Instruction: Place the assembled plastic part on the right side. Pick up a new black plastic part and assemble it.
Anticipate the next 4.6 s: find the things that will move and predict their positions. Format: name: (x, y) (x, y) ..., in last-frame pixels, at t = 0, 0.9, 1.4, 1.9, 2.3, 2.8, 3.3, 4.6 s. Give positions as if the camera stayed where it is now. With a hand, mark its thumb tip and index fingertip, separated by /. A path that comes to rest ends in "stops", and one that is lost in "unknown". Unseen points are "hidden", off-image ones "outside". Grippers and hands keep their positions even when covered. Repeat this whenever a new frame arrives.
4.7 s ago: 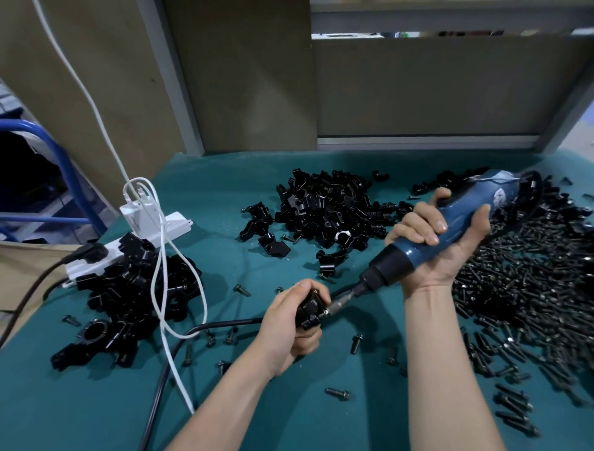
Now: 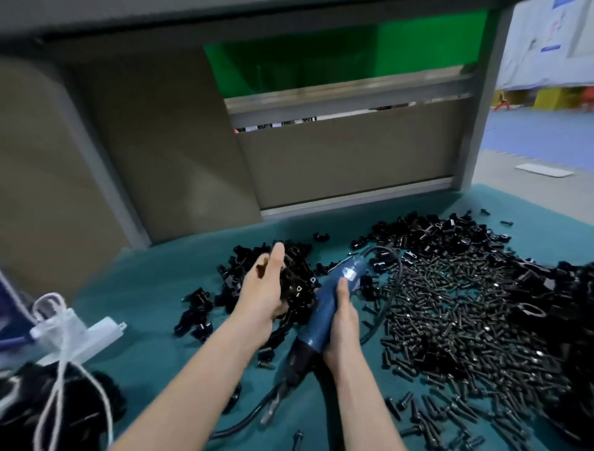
black plastic clamp body: hidden (297, 396) (324, 372) (317, 399) (317, 404) (303, 413) (308, 401) (318, 397)
black plastic clamp cap: (266, 270) (280, 391) (287, 392) (292, 395) (293, 402) (291, 417) (296, 406) (307, 402)
left hand: (279, 239)/(292, 263) (274, 368)/(291, 379) (284, 387)/(291, 379) (280, 385)/(291, 363) (291, 394)/(297, 363) (308, 425)/(290, 351) (313, 418)/(304, 374) (313, 416)/(308, 392)
right hand: (335, 278)/(325, 283) (285, 407)/(271, 370) (333, 367)/(323, 361) (309, 406)/(300, 378) (312, 413)/(307, 398) (297, 425)/(287, 396) (314, 408)/(315, 396) (325, 420)/(317, 381)

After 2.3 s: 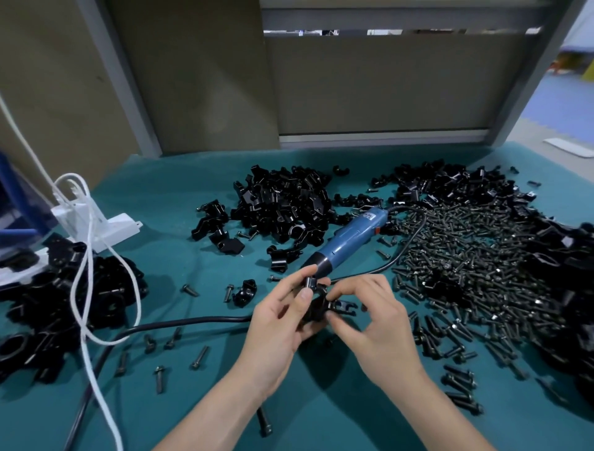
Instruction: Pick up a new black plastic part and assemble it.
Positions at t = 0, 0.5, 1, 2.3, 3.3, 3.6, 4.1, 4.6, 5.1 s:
black plastic clamp body: (334, 306) (322, 310) (326, 302) (335, 300) (341, 307) (340, 306) (340, 304) (335, 306) (334, 309)
black plastic clamp cap: (314, 299) (310, 312) (315, 305) (324, 303) (328, 311) (326, 310) (327, 308) hidden hidden
left hand: (313, 292)/(321, 267) (321, 323)/(321, 252) (326, 318)/(327, 278) (327, 317)/(327, 295) (339, 321)/(337, 295) (338, 320)/(336, 295) (336, 319)/(334, 295) (336, 320)/(334, 301) (328, 318)/(338, 300)
right hand: (326, 313)/(326, 299) (314, 319)/(308, 294) (330, 309)/(335, 297) (339, 319)/(338, 286) (433, 252)/(430, 255) (440, 241)/(432, 240) (436, 250)/(421, 252) (335, 285)/(318, 286) (328, 301)/(317, 295)

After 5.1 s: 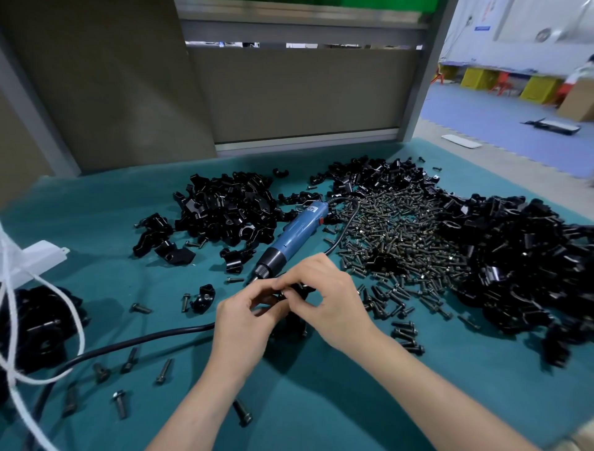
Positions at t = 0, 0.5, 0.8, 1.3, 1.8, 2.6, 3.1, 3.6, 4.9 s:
black plastic clamp body: (293, 293) (302, 291) (303, 291) (295, 298) (293, 293) (308, 295) (302, 291) stops
dark metal screw: (297, 283) (306, 286) (308, 283) (310, 278) (297, 285) (299, 287) (294, 286) (288, 290) (290, 291)
left hand: (289, 305)/(296, 283) (296, 303)/(300, 275) (297, 303)/(289, 272) (297, 297)/(295, 274) (298, 302)/(294, 275) (299, 306)/(295, 276) (296, 306)/(291, 275) (292, 305)/(290, 276) (299, 303)/(299, 279)
right hand: (287, 287)/(277, 283) (281, 294)/(281, 287) (298, 294)/(284, 270) (309, 279)/(307, 266) (296, 292)/(293, 266) (301, 293)/(288, 267) (301, 292)/(299, 272) (299, 290)/(291, 282) (407, 224)/(401, 226)

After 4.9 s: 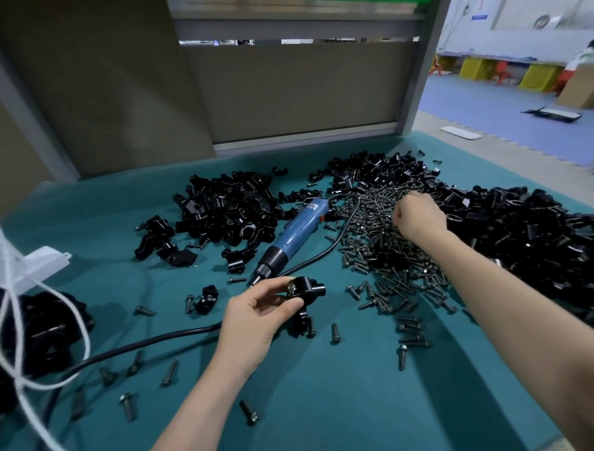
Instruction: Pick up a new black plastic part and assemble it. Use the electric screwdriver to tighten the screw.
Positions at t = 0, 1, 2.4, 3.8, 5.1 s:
blue electric screwdriver: (294, 236) (294, 236) (294, 236) (292, 232) (337, 178)
black plastic clamp body: (306, 289) (307, 290) (303, 293) (253, 285) (252, 292)
black plastic clamp cap: (295, 295) (296, 295) (291, 298) (247, 292) hidden
dark metal screw: (292, 289) (293, 289) (290, 293) (250, 277) (256, 282)
left hand: (302, 302)/(301, 278) (304, 303)/(302, 276) (317, 297)/(302, 260) (267, 271)/(272, 273) (272, 280)/(263, 287)
right hand: (409, 218)/(402, 221) (318, 273)/(307, 275) (307, 277)/(298, 290) (283, 215)/(309, 234) (326, 148)/(327, 152)

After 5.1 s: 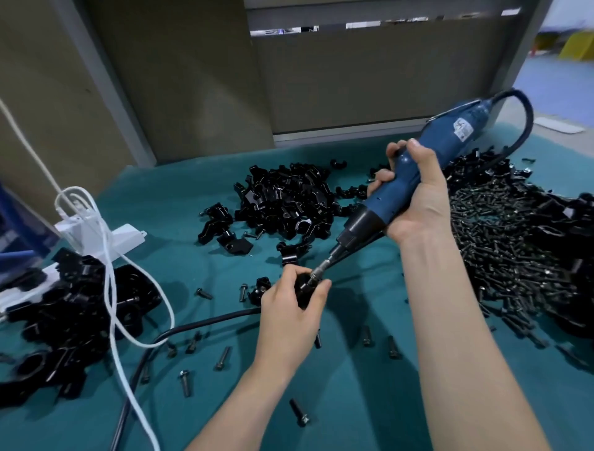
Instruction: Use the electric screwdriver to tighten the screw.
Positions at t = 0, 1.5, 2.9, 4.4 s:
blue electric screwdriver: (413, 177) (415, 182) (411, 180) (434, 162)
black plastic clamp body: (305, 290) (310, 293) (311, 294) (319, 304)
dark metal screw: (311, 281) (316, 286) (309, 286) (300, 289)
left hand: (327, 280)/(318, 287) (332, 285)/(320, 289) (335, 285)/(329, 294) (329, 285)/(328, 296)
right hand: (400, 142)/(402, 147) (407, 153)/(408, 154) (411, 149)/(404, 148) (432, 140)/(412, 131)

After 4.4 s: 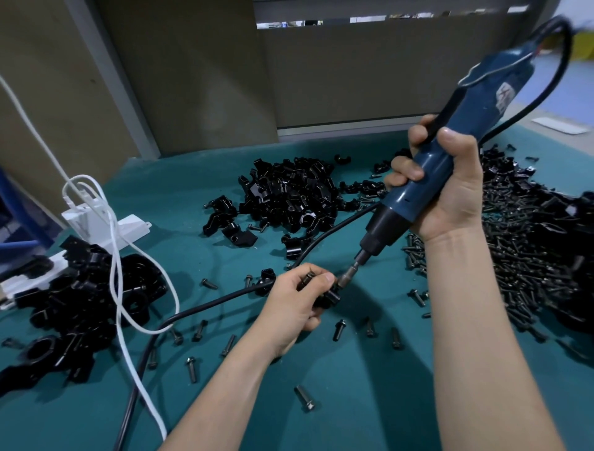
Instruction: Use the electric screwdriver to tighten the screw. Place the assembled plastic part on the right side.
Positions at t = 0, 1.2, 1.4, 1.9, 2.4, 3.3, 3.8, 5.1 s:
blue electric screwdriver: (442, 155) (436, 154) (432, 152) (430, 155) (436, 189) (378, 236) (383, 233) (378, 243)
black plastic clamp body: (324, 295) (320, 292) (321, 292) (319, 292) (310, 303) (151, 223) hidden hidden
black plastic clamp cap: hidden hidden hidden hidden (301, 308) (146, 229) hidden hidden
dark metal screw: (336, 290) (331, 286) (331, 285) (330, 286) (326, 300) hidden hidden hidden
left hand: (334, 277)/(333, 287) (325, 272)/(326, 286) (323, 273)/(324, 286) (321, 272)/(323, 284) (331, 281)/(331, 294) (180, 225)/(168, 214) (238, 228)/(228, 206) (359, 184)/(353, 184)
right hand: (443, 132)/(421, 124) (427, 139)/(407, 131) (422, 141)/(404, 132) (421, 146)/(403, 138) (449, 151)/(426, 140) (379, 207)/(372, 217) (408, 196)/(372, 209) (385, 218)/(396, 200)

